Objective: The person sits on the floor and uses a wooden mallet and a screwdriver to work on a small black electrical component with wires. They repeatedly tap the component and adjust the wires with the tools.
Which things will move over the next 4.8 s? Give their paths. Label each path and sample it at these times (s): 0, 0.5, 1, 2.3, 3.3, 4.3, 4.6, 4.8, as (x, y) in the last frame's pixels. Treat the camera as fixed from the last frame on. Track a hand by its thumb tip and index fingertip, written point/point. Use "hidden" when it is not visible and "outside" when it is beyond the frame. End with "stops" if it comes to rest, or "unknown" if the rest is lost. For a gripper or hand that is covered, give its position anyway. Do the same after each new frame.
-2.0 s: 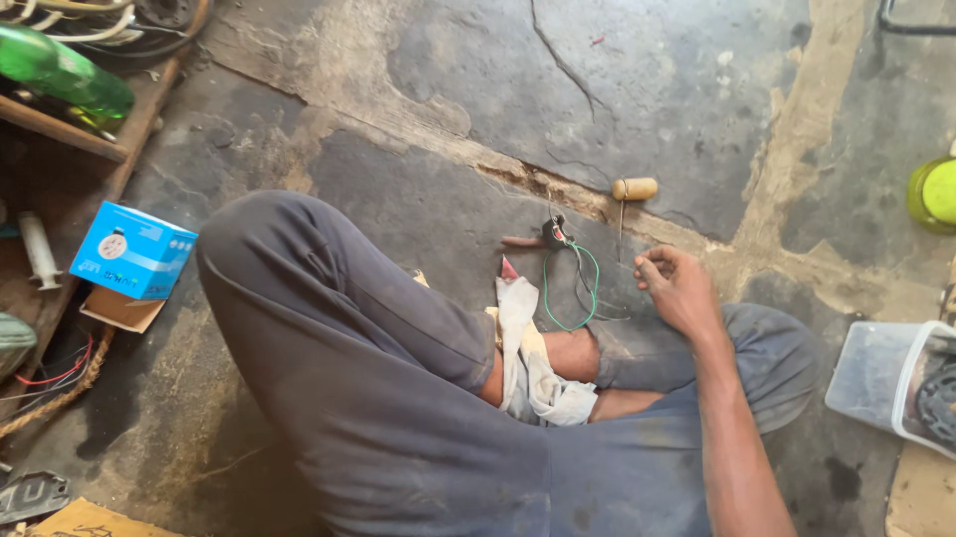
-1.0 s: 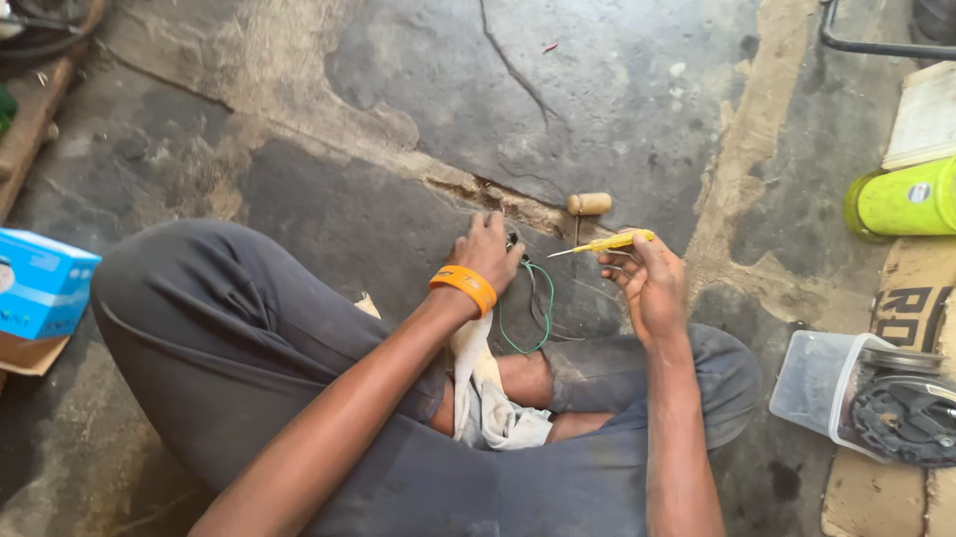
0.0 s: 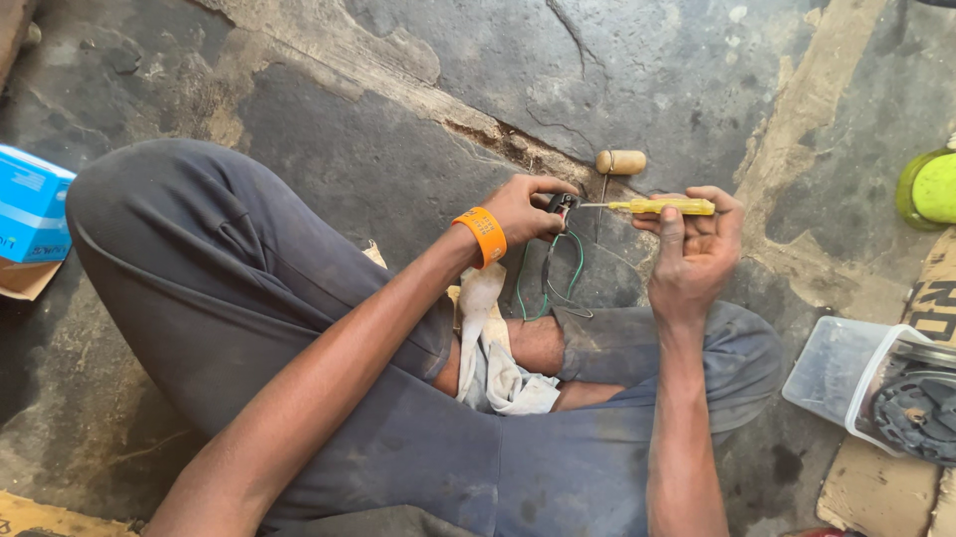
yellow-handled screwdriver: (647, 206) (636, 209) (636, 209) (618, 217) (602, 229) (569, 228) stops
small black switch with wires: (560, 204) (562, 210) (562, 212) (551, 205) (545, 197) stops
left hand: (560, 223)/(578, 195) (566, 232)/(580, 201) (555, 214)/(580, 197) (540, 197)/(569, 199) (542, 184)/(554, 198) (542, 155)/(542, 187) (543, 158)/(540, 188) (550, 162)/(545, 190)
right hand: (671, 206)/(692, 189) (653, 210)/(675, 192) (654, 210)/(677, 184) (625, 219)/(640, 209) (598, 233)/(606, 219) (567, 229)/(575, 232) (565, 231)/(575, 229) (576, 229)/(561, 248)

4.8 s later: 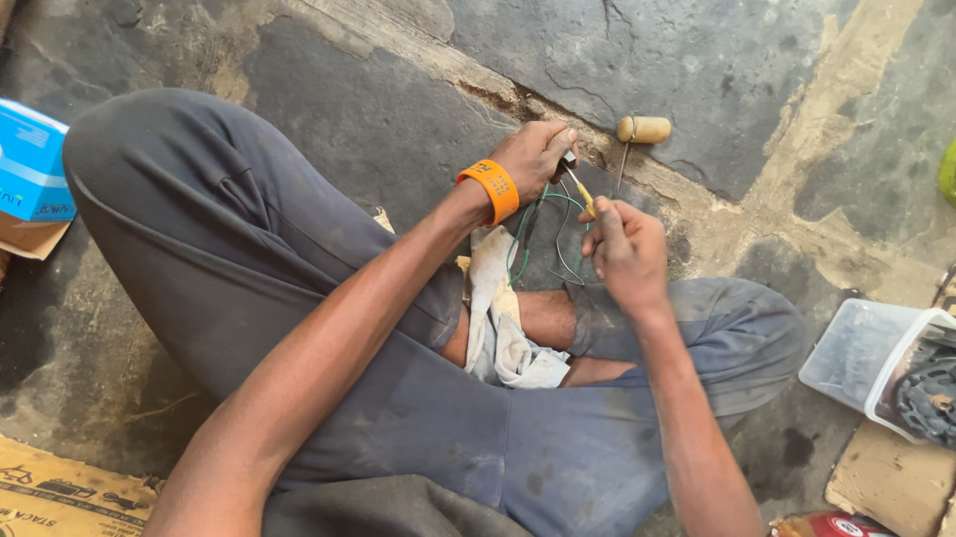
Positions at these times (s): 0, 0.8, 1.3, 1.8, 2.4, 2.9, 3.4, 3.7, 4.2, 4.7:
yellow-handled screwdriver: (589, 200) (582, 205) (577, 211) (567, 199) (568, 208) (571, 210) (583, 201) (578, 204) (597, 179) (613, 196)
small black switch with wires: (565, 161) (565, 165) (558, 172) (549, 166) (551, 171) (550, 168) (558, 160) (560, 164) (564, 145) (557, 135)
left hand: (574, 131)/(566, 161) (566, 140)/(561, 167) (563, 148)/(556, 173) (555, 143)/(547, 166) (553, 147)/(543, 168) (553, 146)/(544, 171) (563, 135)/(560, 168) (564, 140)/(557, 167) (570, 116)/(579, 146) (567, 104)/(576, 125)
right hand: (599, 202)/(582, 222) (578, 213)/(589, 200) (575, 213)/(579, 210) (567, 205)/(558, 208) (566, 213)/(568, 199) (566, 214)/(571, 197) (578, 205)/(585, 199) (579, 208)/(577, 202) (603, 194)/(598, 187) (613, 206)/(620, 182)

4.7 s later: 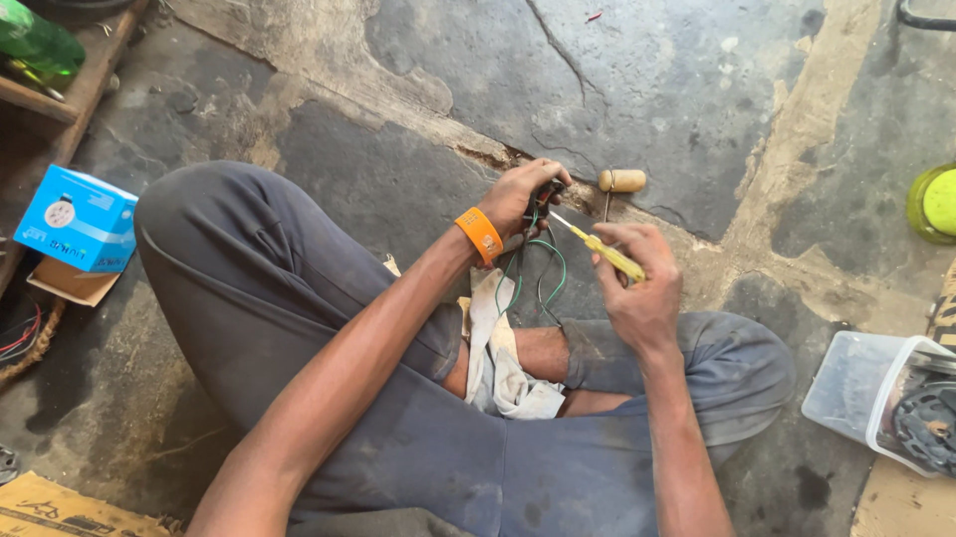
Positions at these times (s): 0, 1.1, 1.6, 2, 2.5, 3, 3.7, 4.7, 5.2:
left hand: (553, 168)/(563, 185) (568, 182)/(568, 191) (571, 182)/(571, 191) (565, 184)/(570, 194) (564, 187)/(566, 196) (564, 193)/(565, 200) (559, 194)/(560, 197) (564, 167)/(549, 157) unknown
right hand: (599, 255)/(603, 233) (599, 249)/(611, 233) (597, 250)/(608, 235) (595, 252)/(606, 235) (591, 252)/(602, 235) (589, 250)/(606, 254) (581, 260)/(595, 250) unknown

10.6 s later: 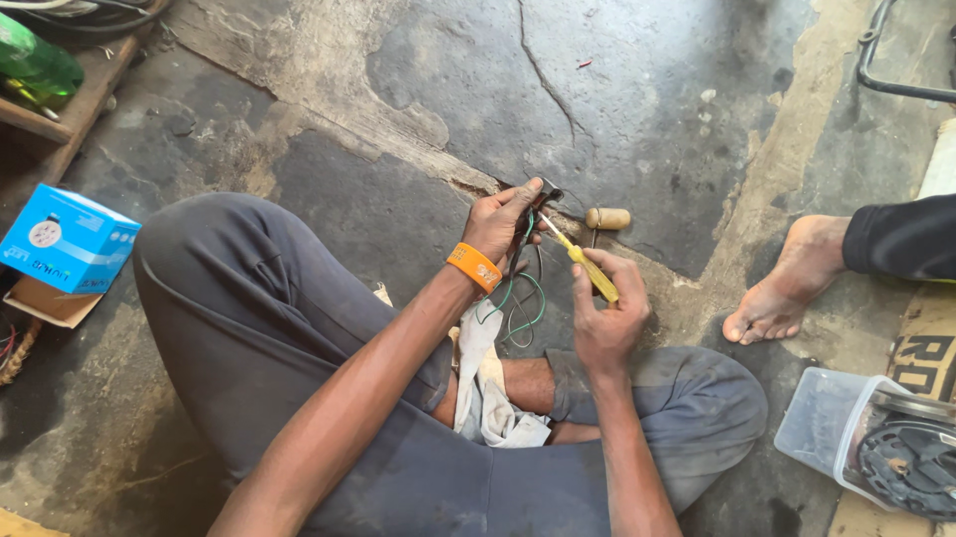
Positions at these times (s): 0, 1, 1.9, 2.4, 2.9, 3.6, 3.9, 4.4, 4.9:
small black switch with wires: (542, 194) (553, 194) (562, 200) (567, 204) (563, 203) (568, 206) (567, 209) (573, 217) (570, 217)
left hand: (534, 183)/(541, 204) (541, 189)/(552, 196) (545, 196)/(557, 198) (551, 197)/(564, 195) (552, 197)/(564, 194) (553, 201)/(565, 195) (552, 202)/(563, 200) (561, 208)/(575, 207) (559, 209)/(572, 209)
right hand: (579, 268)/(588, 253) (574, 269)/(585, 255) (573, 271)/(583, 255) (572, 275)/(564, 281) (586, 269)/(561, 286) (591, 265)/(565, 285) (568, 269)/(574, 254) (571, 275)/(571, 267) (574, 277)/(555, 278)

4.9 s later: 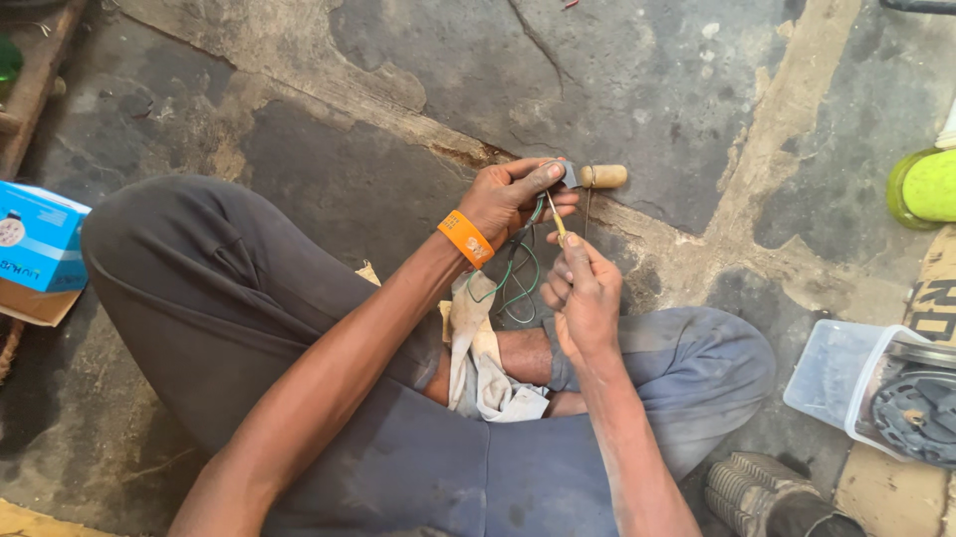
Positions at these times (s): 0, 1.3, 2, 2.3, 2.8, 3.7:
yellow-handled screwdriver: (562, 228) (608, 236) stops
small black switch with wires: (563, 176) (570, 219) (574, 225) (575, 224) (586, 230) (583, 230)
left hand: (551, 168)/(566, 167) (574, 231)/(582, 207) (572, 235)/(576, 212) (571, 235)/(577, 212) (581, 233)/(581, 220) (569, 241)/(582, 223)
right hand: (571, 240)/(551, 243) (587, 231)/(582, 214) (591, 231)/(585, 214) (590, 231)/(586, 212) (610, 221)/(590, 209) (604, 224)/(591, 211)

